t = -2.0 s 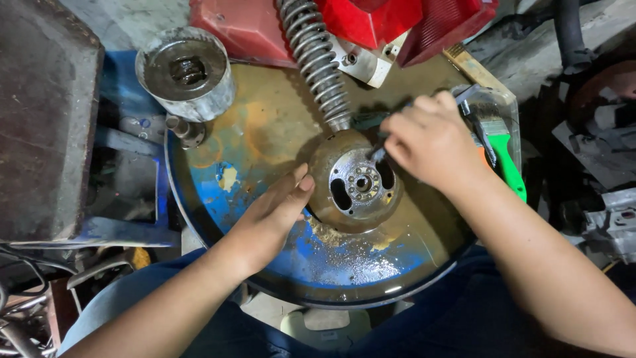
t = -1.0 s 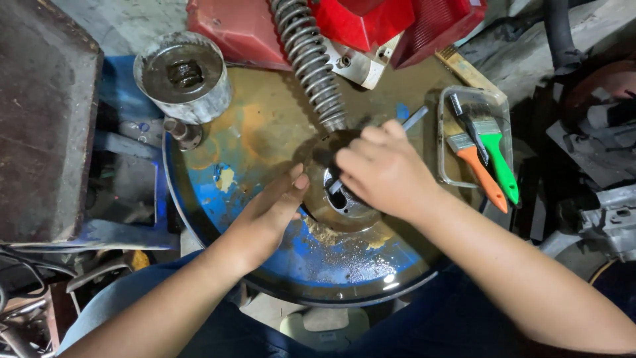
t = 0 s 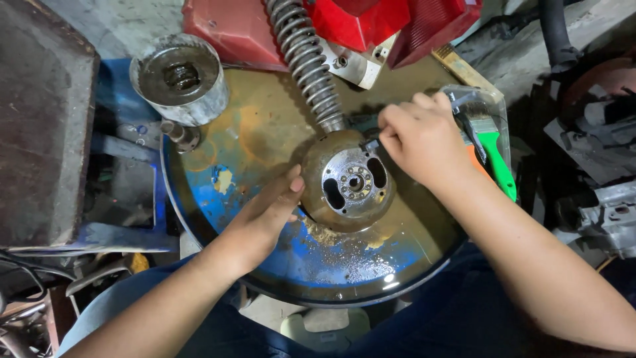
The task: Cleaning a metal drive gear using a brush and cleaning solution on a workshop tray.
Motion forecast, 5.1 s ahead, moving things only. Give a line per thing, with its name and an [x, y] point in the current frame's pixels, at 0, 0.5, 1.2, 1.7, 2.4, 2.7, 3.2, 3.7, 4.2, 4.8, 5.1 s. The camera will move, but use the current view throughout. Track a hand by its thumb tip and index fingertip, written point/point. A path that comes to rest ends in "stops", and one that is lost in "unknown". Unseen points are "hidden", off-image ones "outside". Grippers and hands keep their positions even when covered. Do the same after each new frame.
dark toothbrush-style scrub brush: [409, 123] [400, 141] [414, 131] [403, 141] [416, 129] [418, 128] [412, 127] [398, 143] [406, 135] [409, 134] [415, 127]
left hand: [304, 171]/[301, 164] [304, 170]/[300, 164] [309, 170]/[297, 165] [312, 173]/[296, 167] [315, 181]/[295, 168] stops
right hand: [388, 124]/[393, 132] [370, 145]/[375, 154] [388, 131]/[387, 136] [369, 147]/[374, 157] [383, 135]/[386, 140] [386, 132]/[390, 140] [384, 129]/[389, 135] [365, 155]/[362, 155] [374, 142]/[361, 130] [377, 139]/[365, 126] [382, 131]/[371, 118]

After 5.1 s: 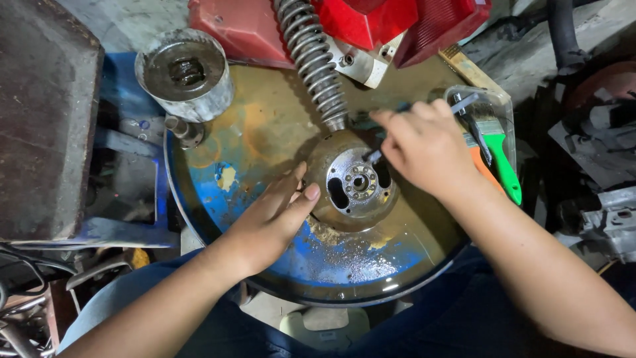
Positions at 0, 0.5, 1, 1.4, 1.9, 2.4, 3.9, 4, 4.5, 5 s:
dark toothbrush-style scrub brush: [421, 127] [420, 131] [403, 157] [412, 151] [419, 149] [430, 172] [423, 227] [388, 216] [379, 179] [410, 182]
right hand: [387, 130]/[376, 117] [387, 134]/[378, 124] [367, 170]/[362, 163] [376, 161]/[367, 153] [368, 166]/[354, 156] [378, 184]/[387, 179] [420, 208]/[383, 190] [424, 212]/[379, 183] [382, 193]/[375, 177] [388, 185]/[390, 174]

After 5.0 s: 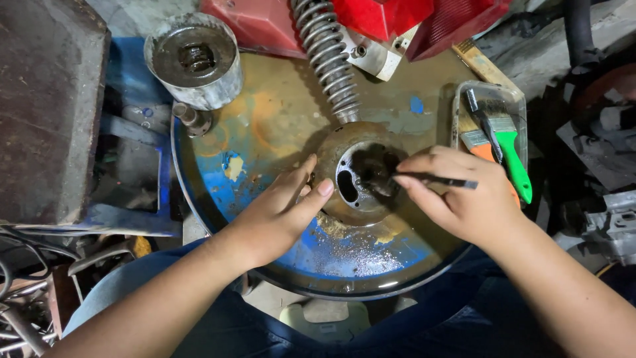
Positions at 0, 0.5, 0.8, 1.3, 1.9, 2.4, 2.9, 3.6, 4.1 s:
dark toothbrush-style scrub brush: [422, 178] [399, 211] [398, 207] [424, 175] [383, 205] [449, 139] [433, 128] [438, 121] [408, 136]
right hand: [400, 181]/[402, 170] [383, 200]/[377, 192] [387, 191]/[376, 186] [408, 178]/[395, 167] [368, 213]/[362, 198] [435, 128]/[445, 124] [444, 108]/[426, 124] [454, 99]/[435, 116] [411, 119]/[397, 139]

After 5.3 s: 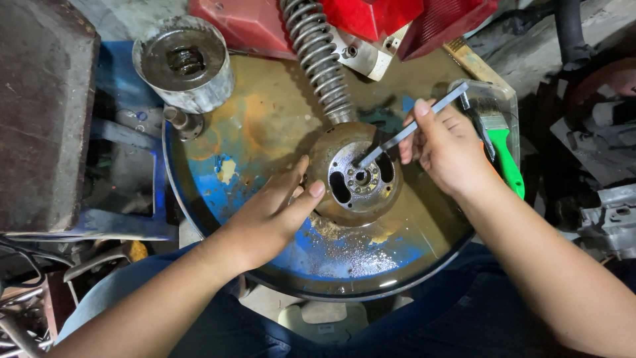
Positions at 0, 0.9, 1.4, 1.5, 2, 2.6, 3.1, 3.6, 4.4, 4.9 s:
dark toothbrush-style scrub brush: [411, 127] [427, 140] [391, 213] [373, 205] [297, 147] [296, 147] [288, 151] [291, 153] [286, 150] [291, 154]
orange-handled paintbrush: [485, 153] [485, 153] [485, 153] [485, 153] [477, 157] [508, 145] [506, 136] [574, 125] [541, 119] [529, 140]
left hand: [322, 183]/[307, 156] [327, 186]/[320, 154] [373, 220]/[374, 203] [367, 218]/[360, 203] [314, 171]/[309, 174] [314, 166]/[316, 169] [307, 170]/[312, 168] [308, 173]/[309, 176] [305, 170]/[314, 165] [306, 175]/[308, 179]
right hand: [420, 105]/[409, 125] [430, 127]/[420, 141] [381, 240]/[389, 205] [413, 230]/[423, 189] [484, 195]/[504, 178] [529, 151]/[545, 138] [507, 134]/[509, 137] [609, 116]/[590, 118] [556, 98]/[531, 137] [537, 110]/[529, 152]

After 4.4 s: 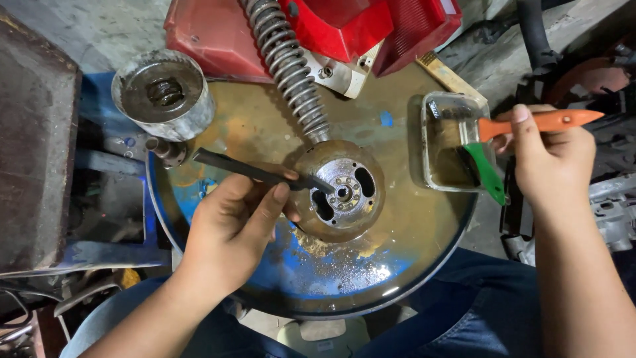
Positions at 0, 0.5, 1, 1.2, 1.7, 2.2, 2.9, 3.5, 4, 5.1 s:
dark toothbrush-style scrub brush: [263, 174] [268, 177] [270, 178] [269, 177] [272, 176] [260, 188] [246, 187] stops
orange-handled paintbrush: [509, 126] [500, 147] [497, 139] [494, 142] [490, 147] [499, 136] [356, 243] [347, 259] [380, 231] [371, 219]
left hand: [282, 192]/[292, 186] [284, 197]/[286, 200] [286, 198]/[290, 198] [284, 197]/[292, 196] [280, 192]/[300, 185] [268, 176]/[287, 185] [255, 179]/[273, 157] [259, 178]/[279, 158] [258, 180]/[282, 162] [259, 181]/[285, 164]
right hand: [521, 106]/[502, 143] [505, 118]/[502, 157] [505, 115]/[494, 139] [501, 120]/[495, 143] [497, 123]/[509, 158] [507, 114]/[496, 127] [345, 273]/[346, 242] [328, 293]/[343, 263] [370, 257]/[395, 249] [363, 259]/[373, 234]

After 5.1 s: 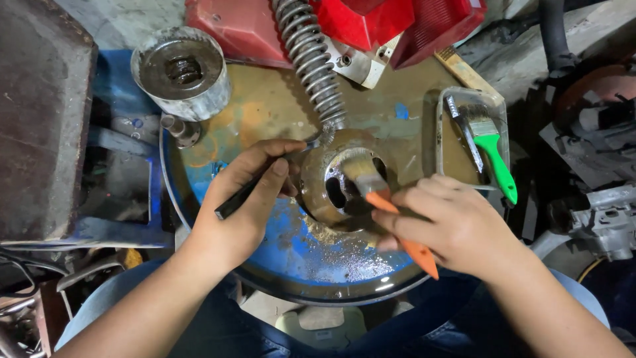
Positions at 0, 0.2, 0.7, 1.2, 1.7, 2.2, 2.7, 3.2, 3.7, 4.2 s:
orange-handled paintbrush: [388, 209] [388, 231] [401, 250] [406, 253] [453, 172] [461, 151] [415, 204] [407, 212] [445, 189] [393, 208]
right hand: [375, 248]/[387, 224] [375, 274]/[385, 248] [390, 299]/[407, 276] [410, 283]/[389, 257] [451, 164]/[449, 176] [469, 137]/[456, 145] [405, 214]/[420, 213] [400, 195]/[397, 214] [429, 187]/[433, 190] [386, 231]/[387, 209]

